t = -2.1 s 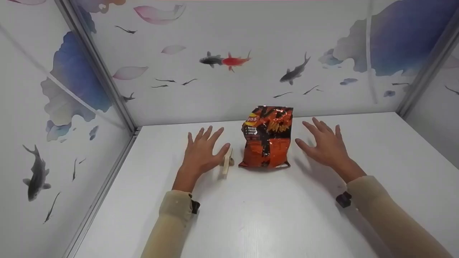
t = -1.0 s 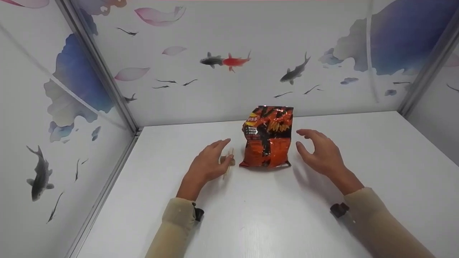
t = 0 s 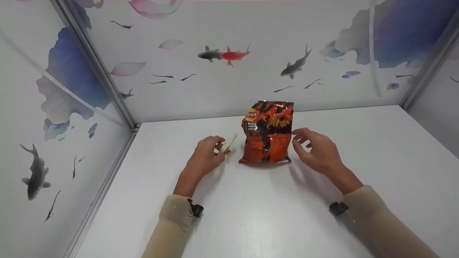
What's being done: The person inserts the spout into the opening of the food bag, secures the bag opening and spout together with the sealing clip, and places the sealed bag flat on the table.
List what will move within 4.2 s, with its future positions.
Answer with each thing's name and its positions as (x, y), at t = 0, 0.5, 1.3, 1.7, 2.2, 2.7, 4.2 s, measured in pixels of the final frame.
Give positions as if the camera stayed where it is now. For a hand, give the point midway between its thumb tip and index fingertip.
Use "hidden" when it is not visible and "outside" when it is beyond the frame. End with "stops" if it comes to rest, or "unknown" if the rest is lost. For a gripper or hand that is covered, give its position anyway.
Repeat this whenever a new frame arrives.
cream sealing clip: (228, 144) (240, 135) (265, 151) (266, 149) (266, 151) (266, 151) (259, 150)
beige capped spout: (227, 151) (238, 142) hidden hidden (259, 145) (259, 144) (253, 142)
left hand: (229, 149) (241, 141) (265, 155) (266, 148) (266, 148) (266, 148) (260, 144)
right hand: (296, 139) (294, 139) (280, 146) (282, 147) (280, 151) (279, 153) (276, 159)

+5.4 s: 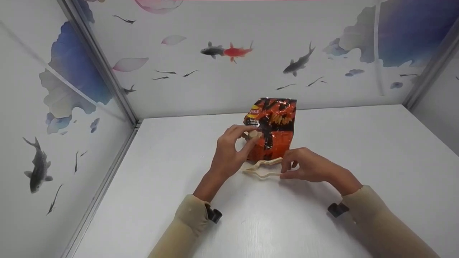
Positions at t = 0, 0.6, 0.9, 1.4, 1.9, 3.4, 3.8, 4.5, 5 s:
beige capped spout: (253, 134) (252, 134) (249, 133) (244, 131) (239, 129) (238, 116) (243, 115) stops
left hand: (261, 135) (258, 134) (255, 133) (248, 131) (244, 130) (239, 114) (244, 113) (248, 116) (250, 116)
right hand: (284, 177) (285, 182) (285, 182) (287, 162) (299, 128) (294, 103) (294, 102) (295, 104) (268, 109)

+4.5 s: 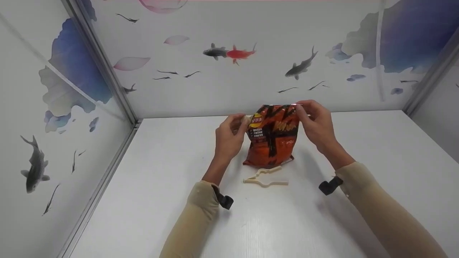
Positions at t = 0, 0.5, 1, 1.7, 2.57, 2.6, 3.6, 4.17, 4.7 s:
cream sealing clip: (265, 178) (265, 178) (265, 178) (265, 178) (265, 178) (265, 178) (265, 179) (258, 180) (241, 177)
left hand: (250, 119) (252, 118) (253, 117) (255, 116) (247, 121) (246, 123) (257, 182) (249, 180) (231, 175)
right hand: (298, 107) (271, 112) (261, 117) (263, 120) stops

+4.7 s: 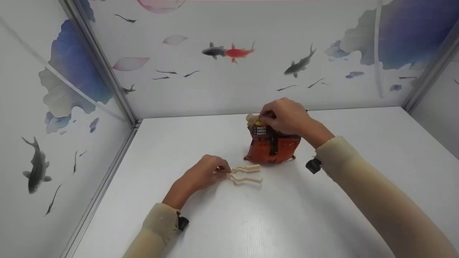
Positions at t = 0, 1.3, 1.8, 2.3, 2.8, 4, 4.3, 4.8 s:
cream sealing clip: (242, 175) (244, 138) (248, 133) (251, 132) (254, 131) (256, 129) stops
left hand: (232, 174) (236, 146) (239, 140) (241, 137) (246, 134) (249, 130) stops

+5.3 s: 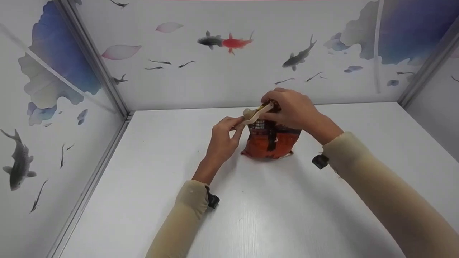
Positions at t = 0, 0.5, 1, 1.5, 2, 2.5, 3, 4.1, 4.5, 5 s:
right hand: (265, 113) (267, 109) (267, 111) (265, 113) (265, 110) (266, 109) (265, 109) (264, 111) (265, 111) (277, 116)

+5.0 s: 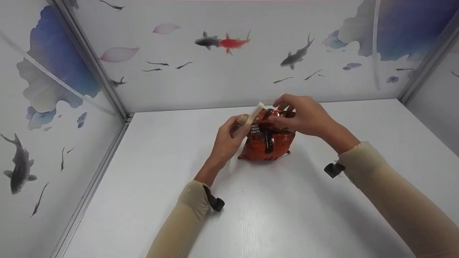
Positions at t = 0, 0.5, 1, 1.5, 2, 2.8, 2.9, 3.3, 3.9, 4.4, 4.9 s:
orange chip bag: (269, 134) (269, 133) (269, 133) (268, 134) (268, 133) (268, 132) (267, 132) (267, 136) (267, 143) stops
cream sealing clip: (251, 119) (249, 120) (249, 119) (249, 119) (248, 118) (246, 116) (246, 115) (244, 118) (243, 127) (242, 132) (239, 136)
beige capped spout: (242, 119) (242, 119) (241, 120) (241, 119) (241, 118) (239, 115) (239, 115) (236, 117) (237, 125) (236, 130) (237, 132)
left hand: (252, 121) (255, 126) (254, 128) (253, 129) (253, 129) (249, 124) (249, 124) (247, 125) (245, 131) (243, 136) (241, 136)
right hand: (275, 115) (286, 122) (288, 131) (290, 131) (291, 134) (291, 133) (291, 133) (289, 134) (289, 138) stops

